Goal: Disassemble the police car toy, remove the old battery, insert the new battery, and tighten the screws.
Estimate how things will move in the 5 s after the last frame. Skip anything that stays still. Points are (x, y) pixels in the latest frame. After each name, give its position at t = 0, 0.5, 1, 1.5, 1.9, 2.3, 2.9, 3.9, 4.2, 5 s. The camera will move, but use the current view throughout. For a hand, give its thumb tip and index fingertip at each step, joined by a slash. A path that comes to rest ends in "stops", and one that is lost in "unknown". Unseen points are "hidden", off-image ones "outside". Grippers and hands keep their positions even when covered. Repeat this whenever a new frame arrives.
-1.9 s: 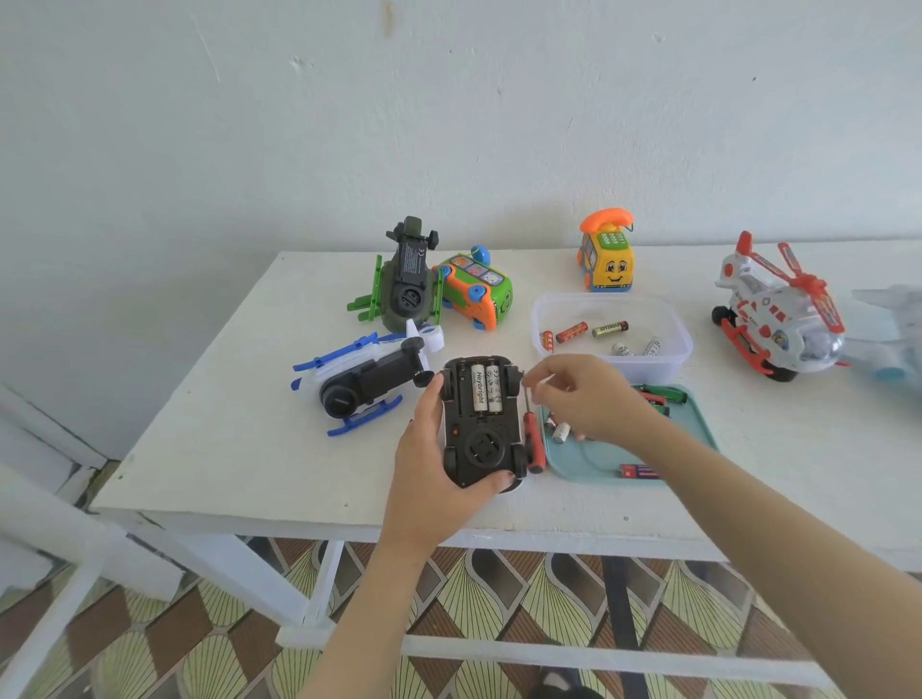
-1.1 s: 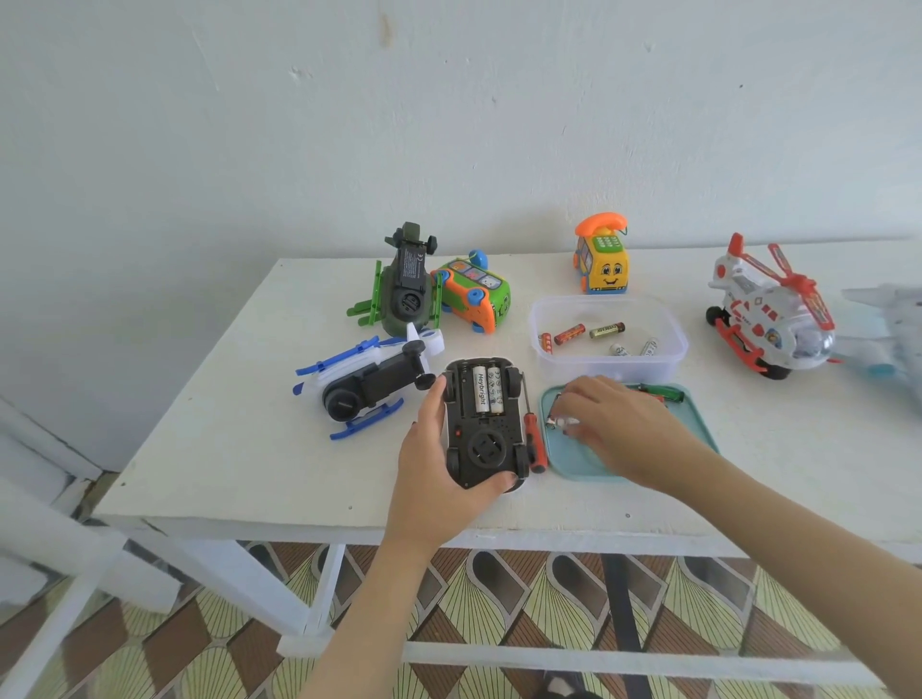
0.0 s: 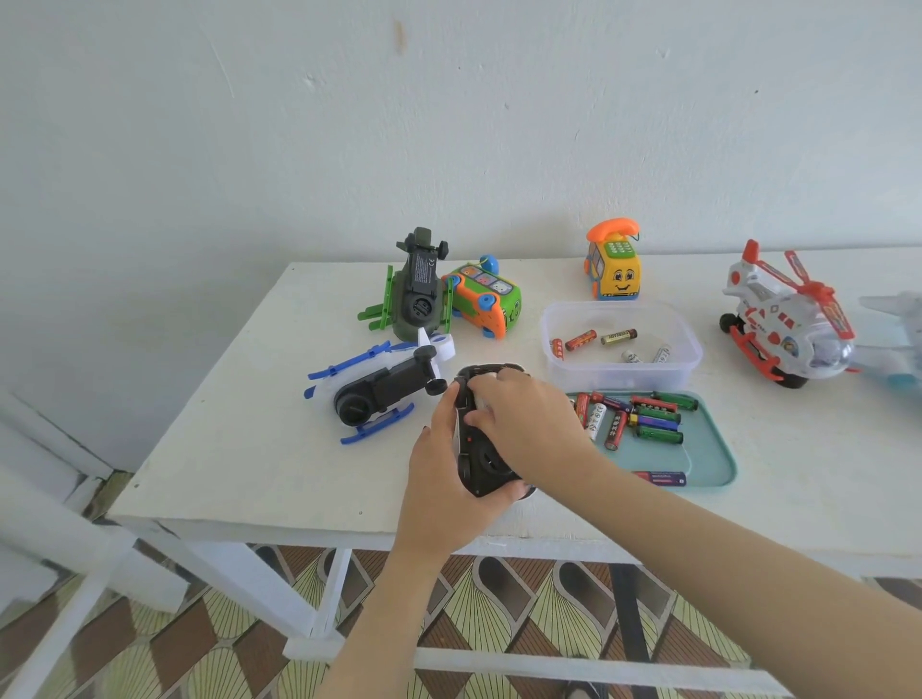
white AA battery: (489, 398) (477, 395) (470, 399) (454, 408) (455, 405) (455, 404) (464, 400) hidden hidden hidden
black battery cover: hidden hidden hidden (511, 390) (512, 383) (505, 366) (503, 340) (483, 395) stops
left hand: (529, 481)/(463, 380) (530, 481)/(464, 382) (528, 483)/(463, 383) (520, 477)/(441, 375) (512, 476)/(434, 377) (513, 478)/(437, 381) (516, 475)/(456, 381) stops
right hand: (464, 399)/(475, 384) (478, 411)/(490, 340) (475, 413)/(490, 356) (517, 369)/(538, 357) (505, 398)/(527, 371) (508, 377)/(509, 341) (516, 329)/(516, 321) (497, 425)/(486, 422) (500, 421)/(494, 425) (506, 420)/(502, 427)

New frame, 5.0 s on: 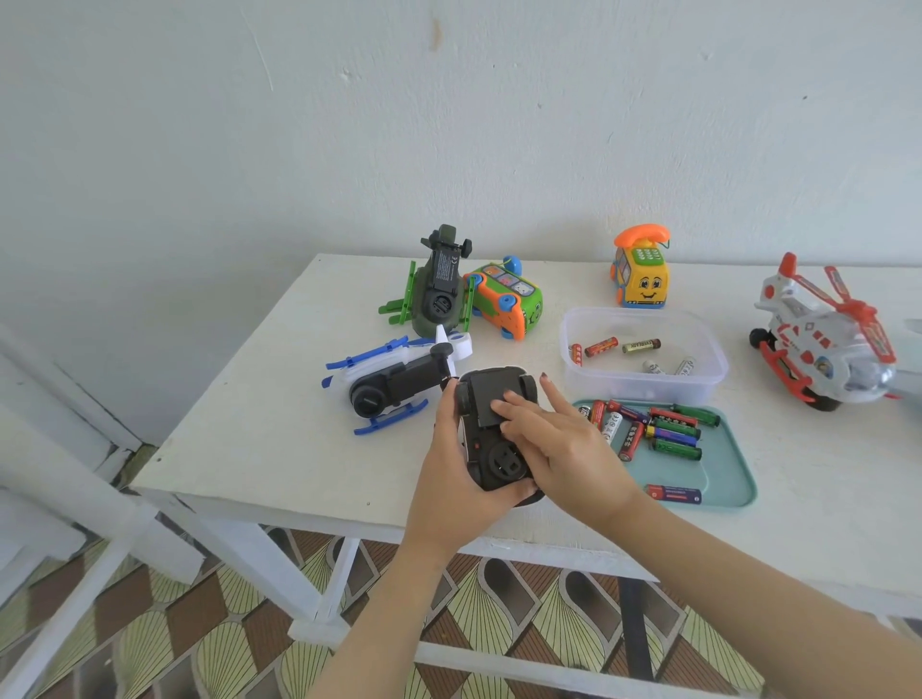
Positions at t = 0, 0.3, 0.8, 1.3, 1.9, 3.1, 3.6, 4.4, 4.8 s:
red-handled screwdriver: hidden hidden hidden (545, 440) (544, 440) (538, 365) (530, 371) (525, 378) (515, 388)
right hand: (517, 422)/(512, 429) (514, 427)/(501, 424) (551, 403)/(542, 391) (542, 429)/(556, 441) (537, 427)/(562, 464) (531, 362)/(538, 331) (527, 370)/(533, 338) (507, 368)/(497, 348) (498, 357)/(479, 341)

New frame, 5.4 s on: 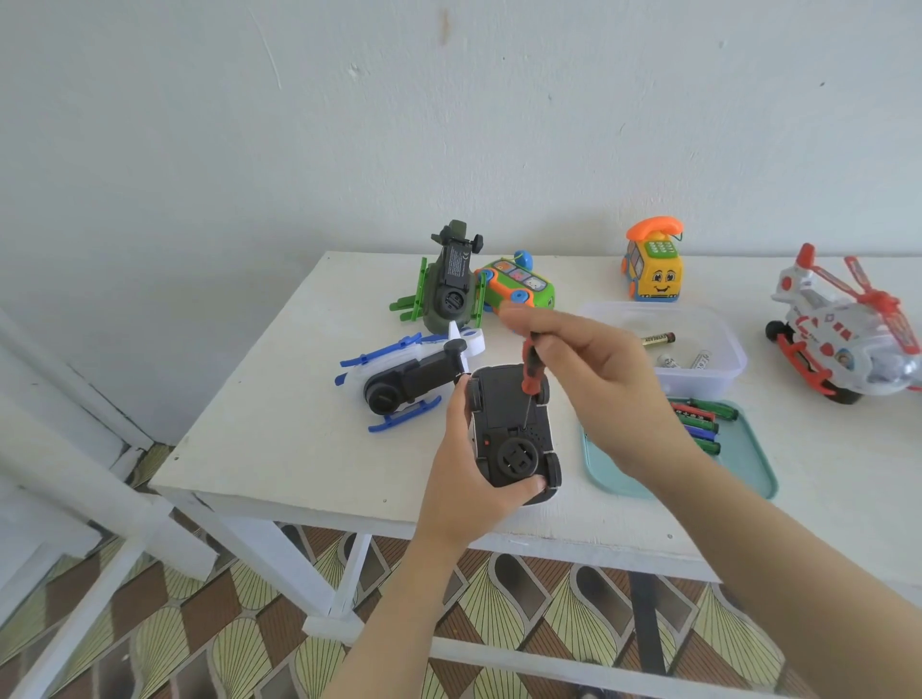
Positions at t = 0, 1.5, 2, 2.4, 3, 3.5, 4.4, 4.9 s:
red-handled screwdriver: (533, 375) (553, 380) (545, 375) (549, 366) (544, 376) stops
right hand: (540, 338)/(502, 321) (530, 338)/(527, 324) (545, 338)/(517, 316) (522, 352)/(511, 332) (534, 345)/(514, 323) (522, 351)/(512, 304) (539, 346)/(508, 303) (530, 356)/(510, 298)

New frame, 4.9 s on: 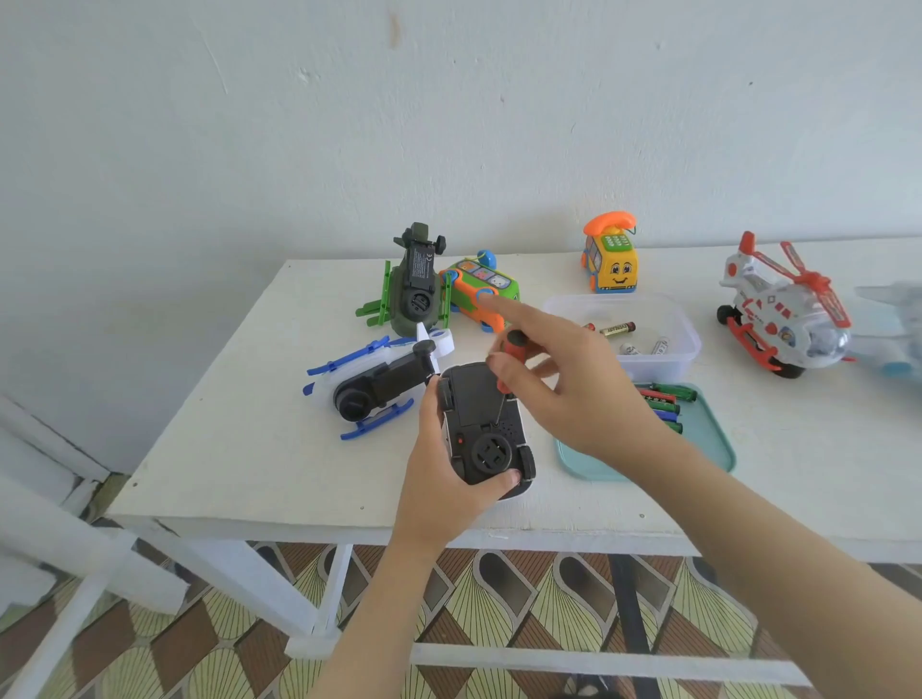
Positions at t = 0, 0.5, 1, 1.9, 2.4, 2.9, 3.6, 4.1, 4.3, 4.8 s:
black battery cover: (478, 396) (478, 394) (479, 395) (477, 397) (476, 394) (471, 392) (483, 398) (496, 397) stops
red-handled screwdriver: (509, 368) (523, 363) (518, 366) (496, 374) (559, 338) (539, 440) (545, 443) stops
black plastic wheel ring: (491, 453) (491, 453) (492, 453) (493, 453) (491, 452) (481, 450) (455, 427) (456, 435) (461, 443) (491, 455)
left hand: (513, 473)/(451, 377) (514, 471)/(456, 375) (515, 472)/(455, 374) (517, 471)/(452, 375) (512, 472)/(452, 373) (503, 461)/(445, 372) (485, 425)/(439, 368) (479, 426)/(448, 375) (487, 444)/(461, 419) (520, 474)/(501, 434)
right hand: (496, 348)/(473, 292) (499, 353)/(516, 346) (515, 342)/(493, 306) (498, 384)/(467, 353) (557, 357)/(542, 340) (553, 466)/(527, 453) (557, 452)/(537, 452) (544, 432)/(531, 430) (545, 413)/(540, 419) (511, 427)/(510, 434)

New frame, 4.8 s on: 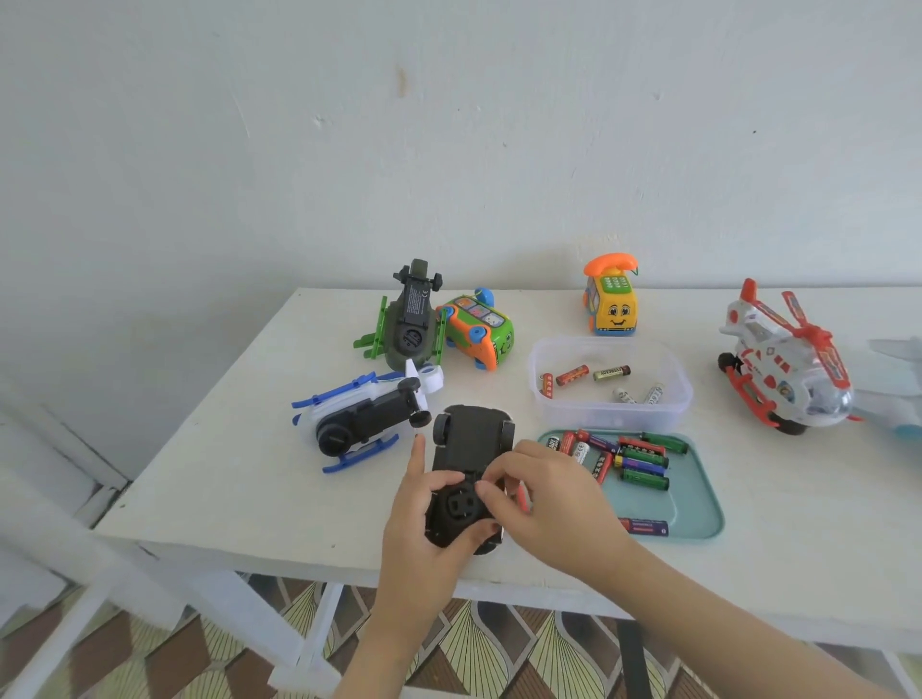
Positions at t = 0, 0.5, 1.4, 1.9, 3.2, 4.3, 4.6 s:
black and white police car toy: (470, 473) (470, 472) (464, 464) (542, 371) (723, 210) (703, 299) (709, 294)
black plastic wheel ring: (460, 504) (460, 503) (456, 482) hidden hidden hidden hidden
left hand: (491, 525)/(471, 482) (467, 521)/(462, 470) (492, 542)/(457, 457) (565, 447)/(539, 384) (722, 232)/(742, 191) (701, 279)/(716, 283) (724, 271)/(716, 262)
right hand: (478, 478)/(480, 483) (471, 477)/(466, 468) (507, 455)/(497, 434) (564, 368)/(512, 375) (730, 222)/(730, 213) (711, 298)/(735, 296) (723, 278)/(733, 299)

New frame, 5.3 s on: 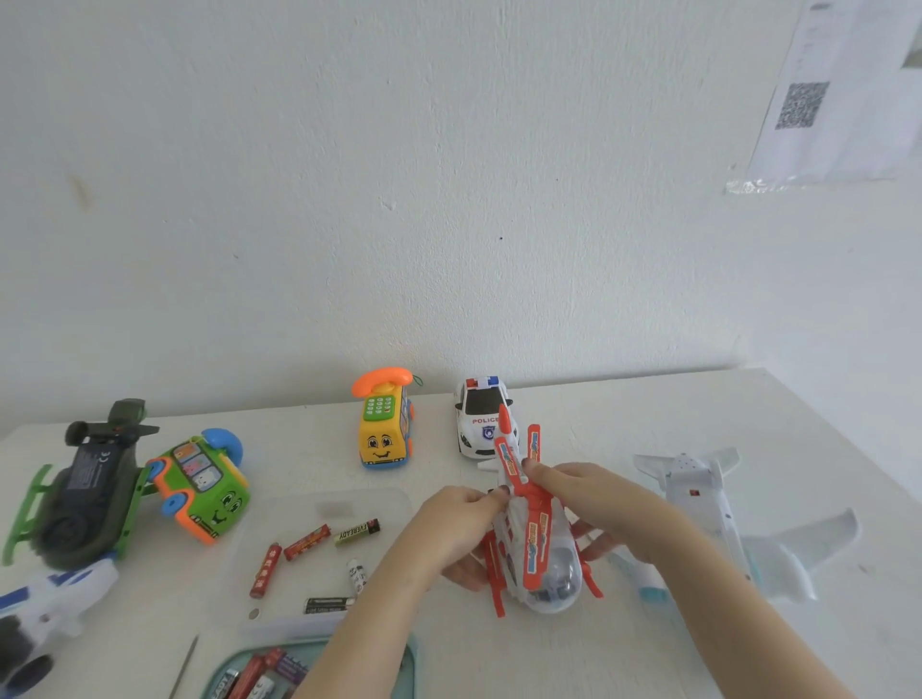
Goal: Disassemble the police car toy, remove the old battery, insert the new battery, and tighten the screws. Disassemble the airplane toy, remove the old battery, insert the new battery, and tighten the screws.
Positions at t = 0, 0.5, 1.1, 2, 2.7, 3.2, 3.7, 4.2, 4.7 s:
red-handled screwdriver: (183, 669) (183, 669) (183, 669) (183, 669) (183, 669) (183, 669) (183, 669) outside outside
white and red toy helicopter: (534, 533) (519, 555) (517, 577) stops
white toy airplane: (713, 530) (713, 530) (713, 530) (724, 569) (726, 403) (294, 506) (72, 679) outside outside
left hand: (505, 482)/(502, 511) (498, 498)/(488, 538) (525, 396)/(546, 365) (754, 661)/(709, 517) (640, 481)/(640, 368) (187, 664)/(131, 532) outside outside outside
right hand: (519, 457)/(528, 492) (503, 478)/(518, 507) (595, 449)/(603, 456) (700, 497)/(734, 518) (814, 360)/(766, 365) (334, 456)/(330, 462) (62, 675)/(89, 679) outside outside

